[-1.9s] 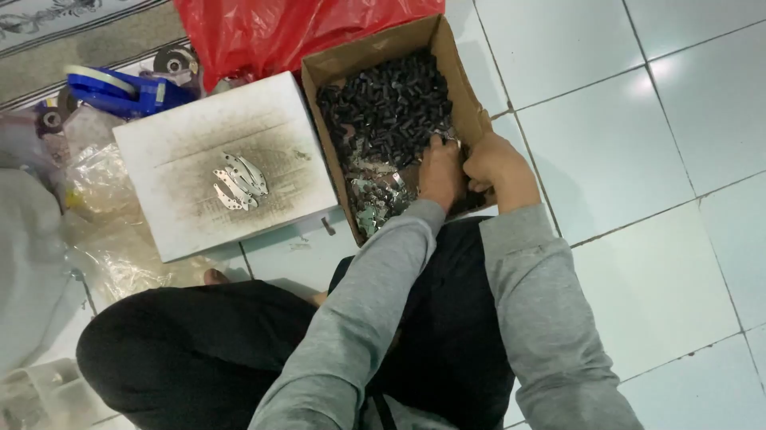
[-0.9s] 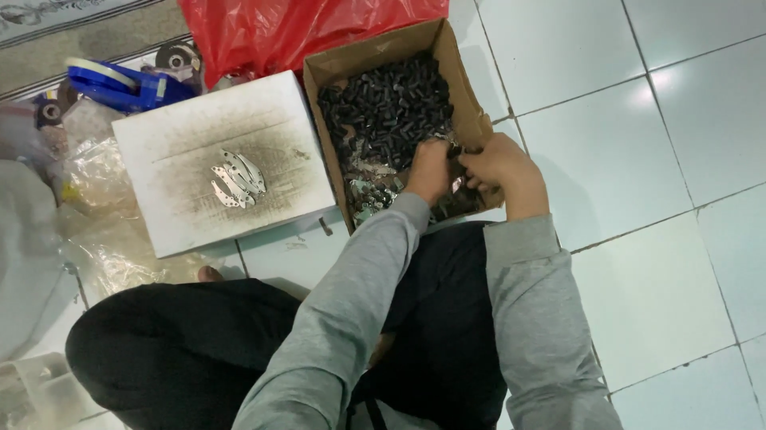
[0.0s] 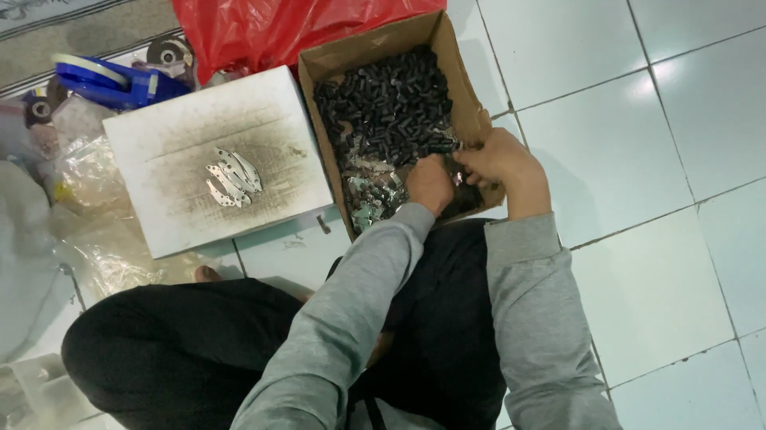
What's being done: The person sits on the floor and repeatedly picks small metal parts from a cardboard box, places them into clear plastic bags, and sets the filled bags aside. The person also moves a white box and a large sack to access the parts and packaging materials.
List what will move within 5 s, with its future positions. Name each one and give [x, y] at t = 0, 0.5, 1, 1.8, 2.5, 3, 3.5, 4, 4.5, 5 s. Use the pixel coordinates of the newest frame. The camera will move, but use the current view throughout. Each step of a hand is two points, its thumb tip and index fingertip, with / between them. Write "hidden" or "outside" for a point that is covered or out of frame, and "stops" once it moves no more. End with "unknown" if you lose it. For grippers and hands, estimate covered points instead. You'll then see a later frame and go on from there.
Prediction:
pile of curved metal plates: [233, 178] [233, 178] [233, 178] [233, 178] [233, 178] [233, 178] [236, 190] [235, 195] [228, 196] [228, 196]
curved metal plate: hidden hidden [432, 155] [383, 177] [308, 205] [224, 190] hidden hidden hidden hidden
curved metal plate: hidden hidden hidden hidden hidden [299, 183] [249, 188] hidden hidden hidden
left hand: [441, 177]/[440, 179] [455, 172]/[455, 175] [441, 167]/[437, 155] [379, 177]/[368, 164] [314, 201]/[303, 188] [220, 188]/[207, 181] [207, 189]/[195, 178] [207, 210]/[201, 204] [124, 221]/[114, 218] [81, 295]/[62, 295]
right hand: [459, 159]/[474, 148] [456, 158]/[475, 148] [461, 161]/[472, 155] [426, 206]/[436, 196] [435, 200]/[439, 201] [287, 178]/[299, 169] [243, 177]/[253, 168] [252, 179]/[246, 162] [268, 237]/[269, 204] [272, 244]/[270, 213]

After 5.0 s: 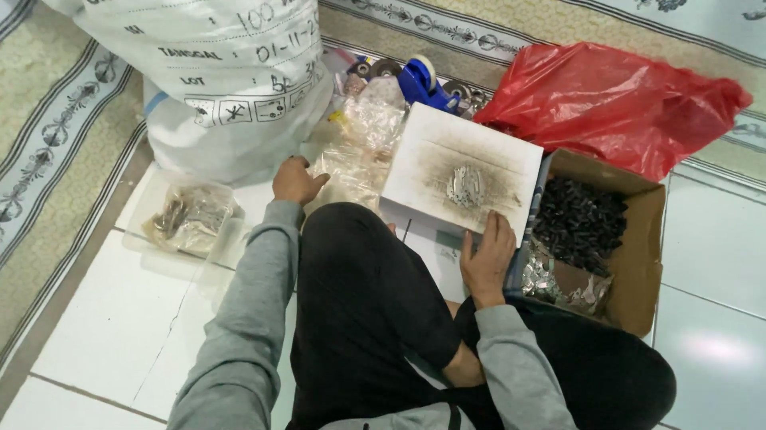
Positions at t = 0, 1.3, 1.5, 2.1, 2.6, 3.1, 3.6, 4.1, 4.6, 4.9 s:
small clear plastic bag: hidden [295, 98] [339, 111] [455, 262] [479, 301] [477, 329] [485, 298] [487, 301] [480, 267] [468, 263]
left hand: [325, 174]/[305, 165] [291, 115]/[286, 125] [340, 144]/[340, 140] [469, 280]/[432, 245] [478, 315]/[485, 309] [479, 336]/[488, 334] [460, 307]/[459, 298] [483, 298]/[484, 293] [464, 296]/[465, 286] [467, 267]/[467, 267]
right hand: [469, 231]/[491, 211] [478, 237]/[500, 214] [465, 236]/[458, 224] [480, 283]/[491, 264] [473, 302]/[488, 286] [479, 345]/[476, 334] [473, 343]/[472, 329] [494, 309]/[490, 297] [497, 275]/[499, 265] [481, 287]/[482, 279]

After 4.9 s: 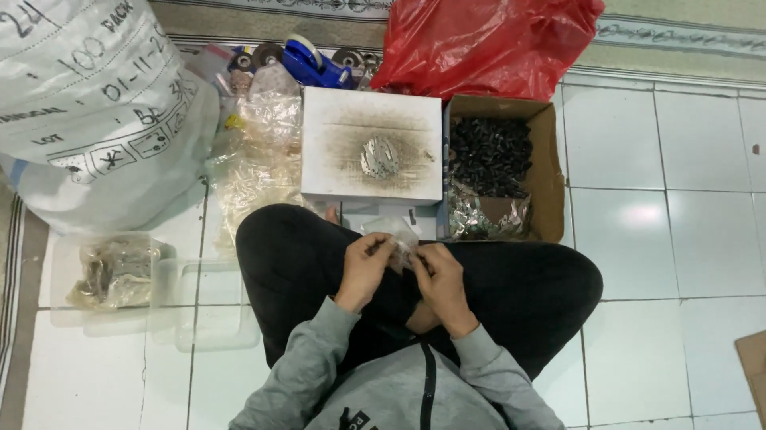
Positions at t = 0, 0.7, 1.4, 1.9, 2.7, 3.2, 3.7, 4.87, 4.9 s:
small clear plastic bag: [395, 239] [404, 232] [408, 257] [409, 232] [368, 168] [354, 150] [356, 148] [363, 142] [363, 142]
left hand: [394, 242]/[396, 241] [395, 260]/[396, 251] [403, 249]/[402, 240] [392, 248]/[391, 228] [335, 153]/[333, 146] [330, 156]/[321, 145] [340, 157]/[327, 145] [339, 144]/[333, 135] [339, 145]/[334, 136]
right hand: [410, 257]/[409, 250] [424, 253]/[437, 225] [423, 253]/[415, 233] [424, 237]/[438, 217] [391, 192]/[400, 180] [353, 167]/[382, 145] [371, 162]/[380, 154] [387, 148]/[384, 136] [388, 148]/[386, 134]

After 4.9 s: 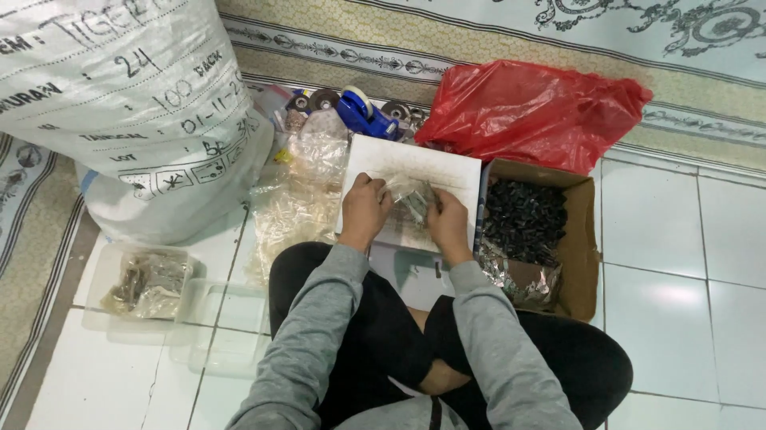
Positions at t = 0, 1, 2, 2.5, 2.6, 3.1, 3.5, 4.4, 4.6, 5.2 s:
small clear plastic bag: [408, 193] [396, 190] [400, 194] [401, 195] [401, 195] [400, 188] [393, 190] [395, 186] stops
pile of curved metal plates: [415, 201] [397, 202] [399, 199] [395, 196] [394, 195] [396, 185] [389, 189] [392, 182] stops
right hand: [431, 202]/[431, 188] [401, 198]/[402, 194] [423, 213]/[423, 216] [434, 223]/[433, 223] [422, 229]/[420, 232] [416, 209]/[422, 193] [407, 210]/[421, 199] [430, 203]/[427, 202] [405, 201]/[406, 202] [415, 197]/[418, 189]

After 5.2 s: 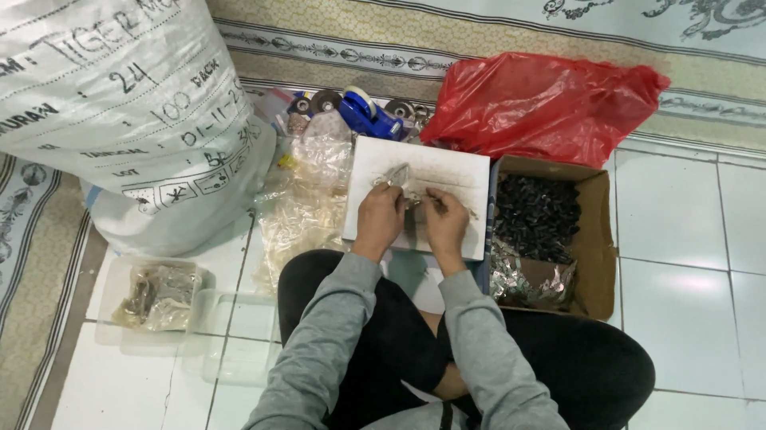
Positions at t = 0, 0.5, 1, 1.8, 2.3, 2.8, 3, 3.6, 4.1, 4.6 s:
small clear plastic bag: [400, 184] [397, 185] [398, 184] [396, 182] [398, 185] [399, 185] [394, 184] [401, 194] [409, 204] [422, 206]
pile of curved metal plates: [397, 179] [395, 180] [397, 180] [396, 180] [398, 183] [399, 183] [395, 182] [401, 195] [410, 207] [423, 203]
left hand: [399, 200]/[401, 196] [388, 195]/[389, 191] [394, 201]/[391, 194] [395, 207]/[396, 194] [395, 203]/[393, 193] [396, 204]/[394, 196] [396, 206]/[394, 198] [389, 212]/[391, 200] [405, 221]/[400, 212] [413, 225]/[419, 215]
right hand: [424, 198]/[428, 190] [423, 211]/[431, 207] [432, 203]/[433, 204] [407, 200]/[410, 191] [428, 202]/[431, 197] [418, 211]/[423, 209] [408, 200]/[411, 194] [407, 214]/[412, 205] [414, 223]/[418, 213] [431, 241]/[433, 234]

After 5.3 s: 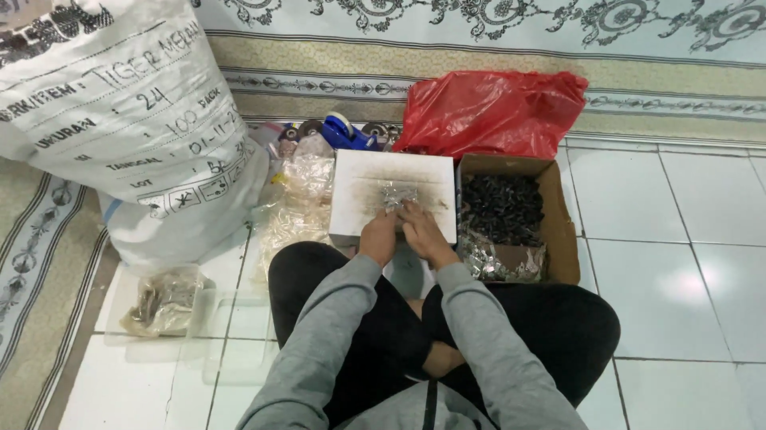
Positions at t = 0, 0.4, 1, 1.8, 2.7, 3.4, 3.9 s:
small clear plastic bag: [401, 201] [401, 208] [402, 210] [408, 215] [413, 218] [406, 221] [405, 210]
pile of curved metal plates: [401, 196] [403, 200] [403, 202] [409, 208] [411, 206] [406, 212] [405, 200]
left hand: [389, 226]/[393, 219] [400, 246]/[390, 251] [393, 223]/[403, 199] [394, 235]/[393, 234] [409, 221]/[410, 207] [401, 253]/[402, 242] [389, 241]/[391, 236]
right hand: [407, 222]/[394, 209] [405, 231]/[395, 209] [412, 246]/[412, 240] [413, 242]/[417, 238] [430, 250]/[424, 247] [414, 258]/[423, 270] [410, 219]/[397, 201]

